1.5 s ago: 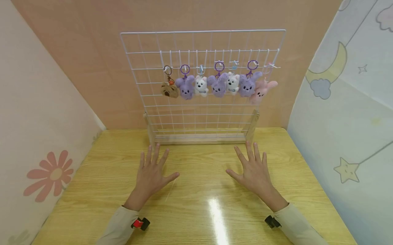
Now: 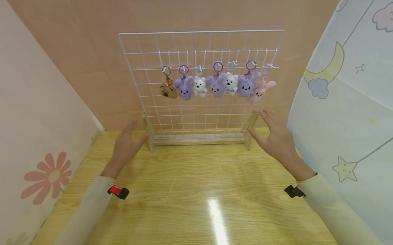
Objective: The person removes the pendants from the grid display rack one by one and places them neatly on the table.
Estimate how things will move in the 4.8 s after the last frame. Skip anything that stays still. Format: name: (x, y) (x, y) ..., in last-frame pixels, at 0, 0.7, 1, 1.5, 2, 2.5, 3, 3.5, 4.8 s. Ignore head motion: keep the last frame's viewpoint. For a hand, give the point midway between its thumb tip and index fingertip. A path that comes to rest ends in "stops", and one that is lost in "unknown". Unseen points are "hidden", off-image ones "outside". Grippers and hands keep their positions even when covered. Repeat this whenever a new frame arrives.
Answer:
pink bunny plush keychain: (259, 92) (259, 92) (259, 92) (259, 92) (259, 92) (259, 92) (258, 93) (261, 92) (271, 98)
left hand: (143, 128) (145, 114) stops
right hand: (259, 119) (281, 92) (283, 80) (280, 72) (276, 70) (273, 69) (274, 68) (276, 65) (288, 70)

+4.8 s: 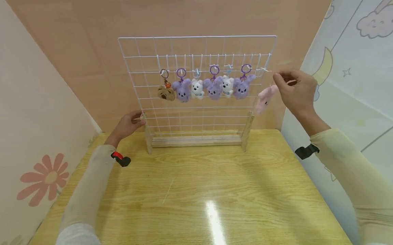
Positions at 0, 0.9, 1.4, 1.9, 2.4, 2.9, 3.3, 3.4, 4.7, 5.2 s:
pink bunny plush keychain: (265, 99) (261, 128) (260, 142) (259, 156) (261, 163) (260, 172) (256, 171) (256, 171) (247, 168) (244, 168)
right hand: (281, 73) (276, 108) (275, 126) (274, 142) (275, 151) (274, 161) (270, 161) (269, 160) (252, 153) (247, 154)

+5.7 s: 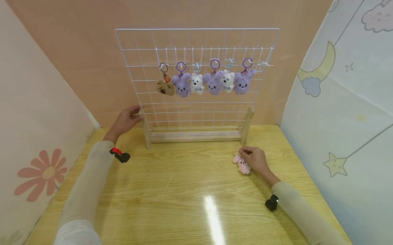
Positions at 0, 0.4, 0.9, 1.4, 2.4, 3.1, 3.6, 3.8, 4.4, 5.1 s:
purple bunny plush keychain: (243, 82) (243, 82) (243, 82) (243, 82) (243, 82) (243, 82) (241, 84) (241, 83) (245, 86) (245, 94)
right hand: (243, 152) (246, 149) (252, 129) (253, 104) (259, 66) (256, 60) (255, 61) (256, 61) (259, 61) (261, 70)

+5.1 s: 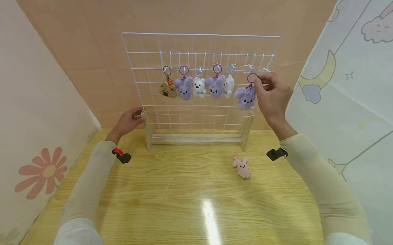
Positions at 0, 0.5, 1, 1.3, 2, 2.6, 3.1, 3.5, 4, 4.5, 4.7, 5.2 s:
purple bunny plush keychain: (246, 98) (244, 112) (237, 126) (232, 135) (229, 151) (229, 164) (230, 174) (227, 173) (227, 171) stops
right hand: (262, 75) (259, 92) (250, 111) (244, 121) (239, 138) (240, 154) (240, 165) (239, 165) (237, 160) (235, 158) stops

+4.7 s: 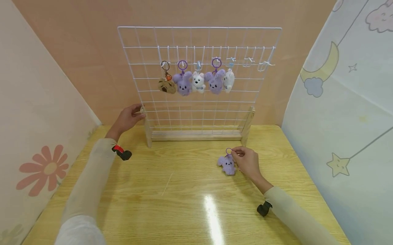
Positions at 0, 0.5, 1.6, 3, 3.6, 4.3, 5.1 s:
right hand: (235, 153) (234, 153) (233, 139) (240, 76) (236, 65) (235, 65) (238, 64)

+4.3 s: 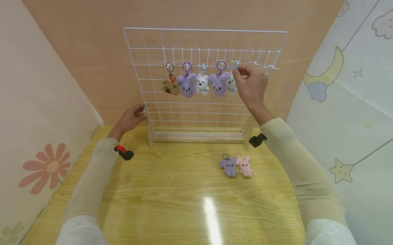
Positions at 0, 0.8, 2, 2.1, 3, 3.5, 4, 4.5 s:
white dog plush keychain: (232, 82) (234, 82) (233, 96) (232, 98) (221, 120) (219, 134) (218, 144) (218, 154)
right hand: (239, 67) (243, 67) (244, 83) (243, 85) (229, 109) (227, 124) (225, 135) (224, 145)

